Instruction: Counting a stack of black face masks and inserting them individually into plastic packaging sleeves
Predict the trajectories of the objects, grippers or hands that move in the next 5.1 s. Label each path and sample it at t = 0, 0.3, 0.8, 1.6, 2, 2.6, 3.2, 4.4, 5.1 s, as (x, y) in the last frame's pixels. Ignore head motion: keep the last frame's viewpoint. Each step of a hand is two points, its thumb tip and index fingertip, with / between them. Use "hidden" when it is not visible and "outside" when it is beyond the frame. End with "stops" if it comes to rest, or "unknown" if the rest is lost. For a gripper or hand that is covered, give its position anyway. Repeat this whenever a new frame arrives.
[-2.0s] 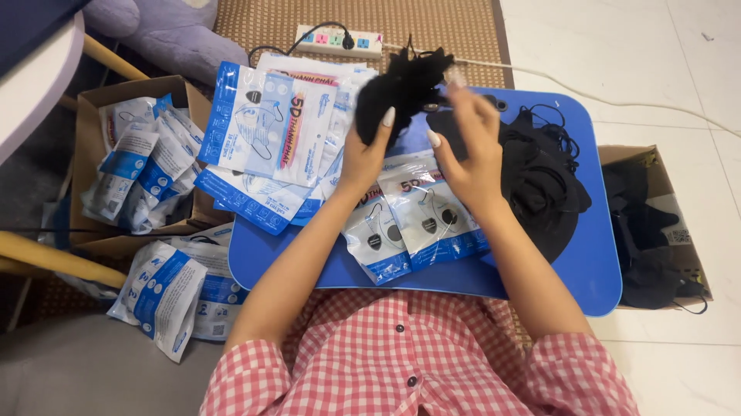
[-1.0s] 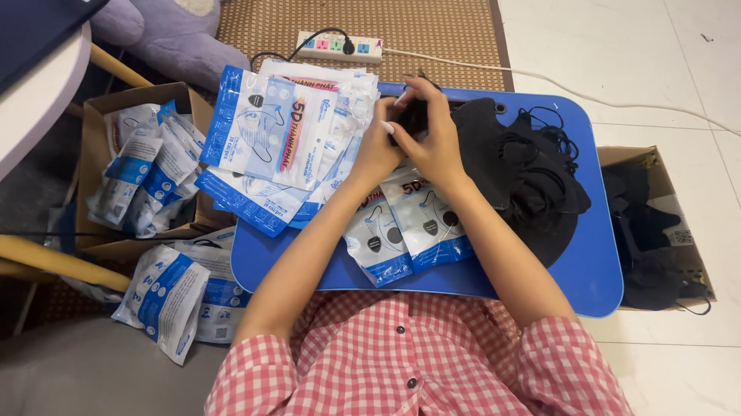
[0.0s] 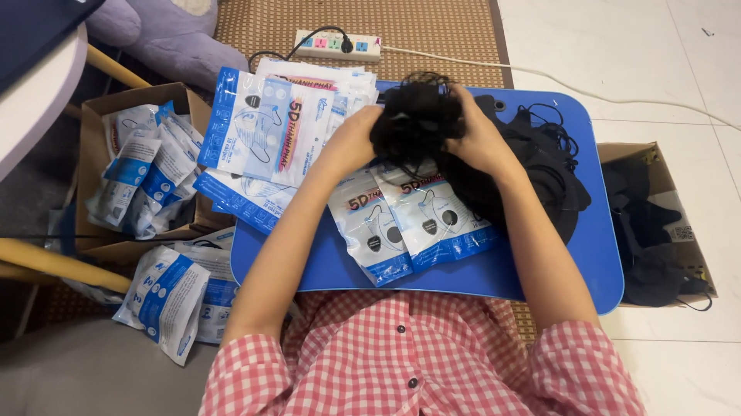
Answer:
stack of black face masks: (417, 121) (418, 119) (421, 139) (427, 126) (422, 103) (403, 104) (399, 106) (415, 108) (399, 106)
left hand: (385, 143)/(390, 112) (382, 130)/(387, 117) (388, 134)/(401, 108) (403, 125)/(404, 99) (421, 104)/(410, 103) (386, 115)/(401, 104) (397, 130)/(396, 108) (408, 123)/(405, 97) (393, 115)/(382, 106)
right hand: (439, 144)/(452, 84) (440, 127)/(491, 81) (442, 138)/(442, 119) (433, 121)/(437, 115) (451, 92)/(435, 109) (385, 162)/(413, 98) (386, 168)/(410, 110) (429, 143)/(426, 129) (419, 171)/(401, 169)

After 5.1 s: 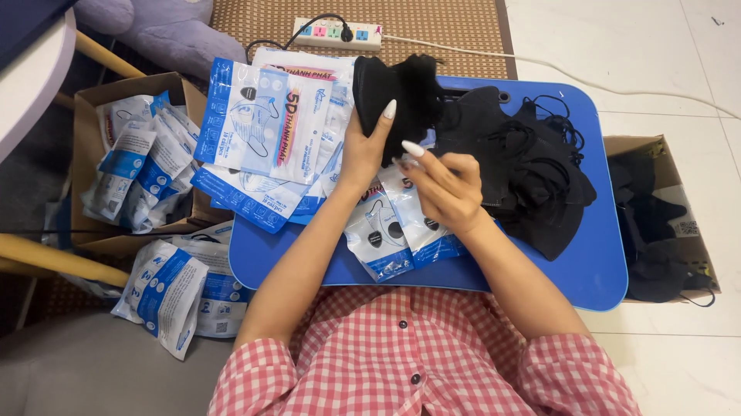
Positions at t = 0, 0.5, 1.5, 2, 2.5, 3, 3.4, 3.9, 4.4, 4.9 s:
stack of black face masks: (398, 98) (411, 94) (412, 96) (423, 97) (415, 96) (418, 99) (417, 97) stops
left hand: (393, 108)/(381, 99) (400, 119)/(407, 98) (393, 119)/(406, 100) (397, 119)/(402, 96) (397, 119)/(409, 105) (395, 122)/(409, 102) (395, 115)/(406, 92) (397, 121)/(411, 95) (401, 128)/(410, 104) (398, 123)/(408, 104)
right hand: (419, 167)/(400, 165) (396, 151)/(423, 101) (415, 145)/(453, 94) (475, 129)/(491, 96) (423, 138)/(414, 106) (445, 131)/(475, 91) (464, 130)/(454, 96) (400, 150)/(421, 104) (436, 144)/(459, 94) (443, 133)/(420, 107)

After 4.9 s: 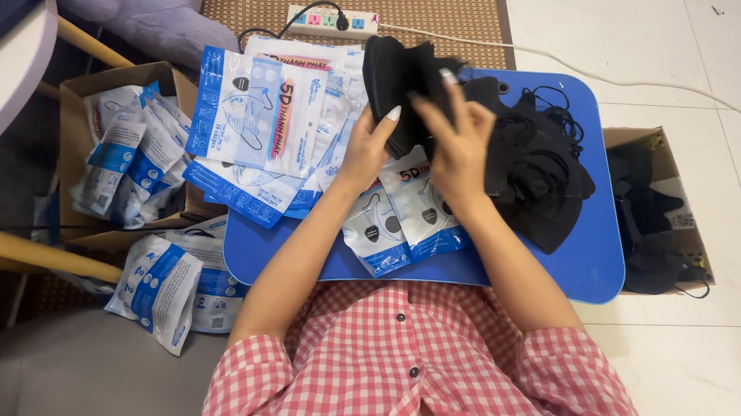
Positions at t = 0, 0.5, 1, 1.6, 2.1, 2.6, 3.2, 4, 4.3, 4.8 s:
left hand: (393, 115)/(404, 96) (386, 105)/(405, 85) (400, 115)/(402, 95) (396, 112)/(404, 98) (394, 115)/(409, 99) (388, 106)/(400, 89) (388, 107)/(407, 87) (375, 104)/(394, 95) (396, 111)/(408, 94) (395, 113)/(403, 102)
right hand: (439, 125)/(416, 98) (416, 127)/(413, 97) (438, 129)/(443, 88) (428, 126)/(408, 105) (418, 129)/(426, 90) (480, 133)/(477, 77) (406, 133)/(416, 93) (462, 133)/(460, 81) (412, 128)/(422, 92) (451, 126)/(465, 79)

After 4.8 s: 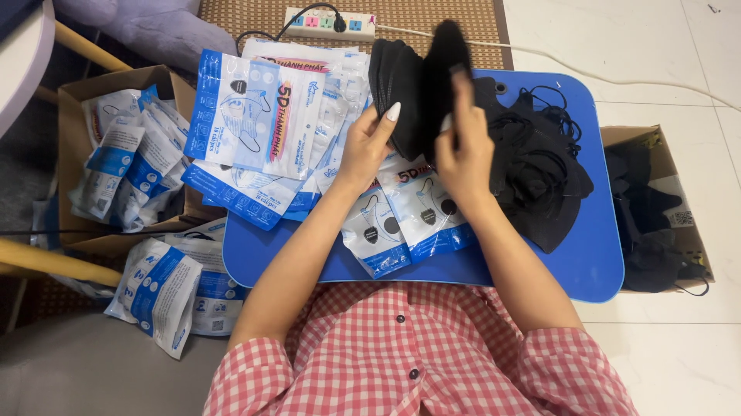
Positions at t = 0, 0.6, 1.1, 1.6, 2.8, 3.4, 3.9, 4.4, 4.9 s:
stack of black face masks: (417, 90) (397, 86) (420, 89) (408, 87) (412, 88) (409, 81) (417, 103) (408, 129) (413, 127)
left hand: (393, 113)/(401, 102) (384, 105)/(396, 91) (375, 100)/(385, 87) (388, 111)/(403, 108) (387, 111)/(400, 125) (424, 110)/(415, 82) (395, 112)/(392, 90) (370, 102)/(371, 98) (376, 102)/(386, 111)
right hand: (450, 125)/(463, 78) (395, 140)/(410, 98) (481, 111)/(521, 74) (423, 124)/(421, 90) (411, 134)/(431, 86) (420, 125)/(406, 101) (419, 129)/(422, 123) (399, 171)/(395, 179) (400, 145)/(405, 148)

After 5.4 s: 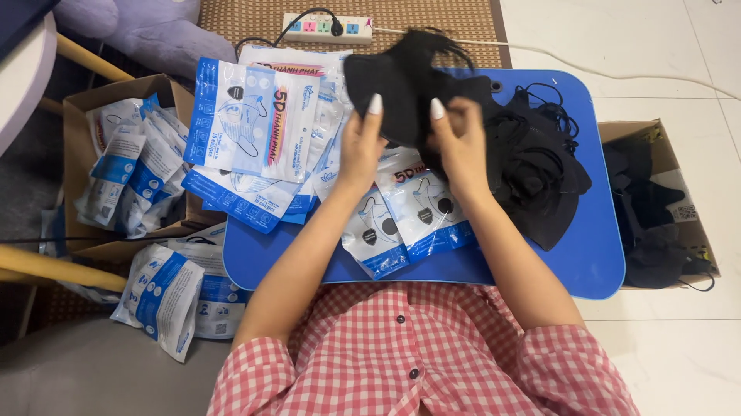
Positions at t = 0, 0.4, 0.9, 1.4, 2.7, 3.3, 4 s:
left hand: (377, 108)/(387, 98) (385, 101)/(394, 91) (384, 111)/(398, 86) (390, 117)/(404, 101) (385, 110)/(405, 99) (379, 108)/(406, 102) (398, 115)/(399, 94)
right hand: (436, 108)/(451, 103) (393, 138)/(405, 100) (437, 129)/(447, 90) (401, 139)/(424, 91) (395, 146)/(430, 83) (413, 136)/(429, 86) (413, 134)/(434, 87)

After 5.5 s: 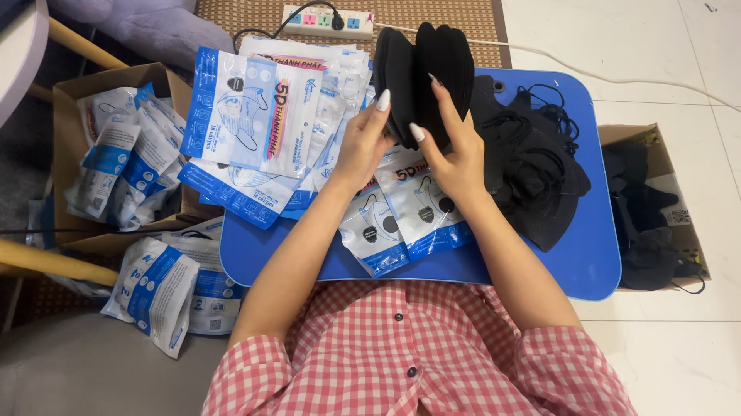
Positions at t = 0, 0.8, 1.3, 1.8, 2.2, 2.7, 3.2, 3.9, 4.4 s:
stack of black face masks: (423, 83) (424, 84) (425, 84) (426, 85) (426, 83) (430, 83) (433, 81) (404, 88) (410, 107)
left hand: (384, 103)/(409, 95) (388, 105)/(408, 95) (398, 107)/(403, 89) (398, 115)/(407, 100) (389, 107)/(405, 95) (386, 111)/(397, 100) (400, 112)/(401, 88) (377, 97)/(378, 91) (361, 99)/(369, 70)
right hand: (416, 132)/(435, 83) (431, 125)/(436, 85) (429, 126)/(442, 86) (397, 149)/(429, 87) (440, 131)/(461, 74) (407, 134)/(427, 87) (413, 139)/(434, 84) (397, 146)/(426, 89) (402, 138)/(413, 136)

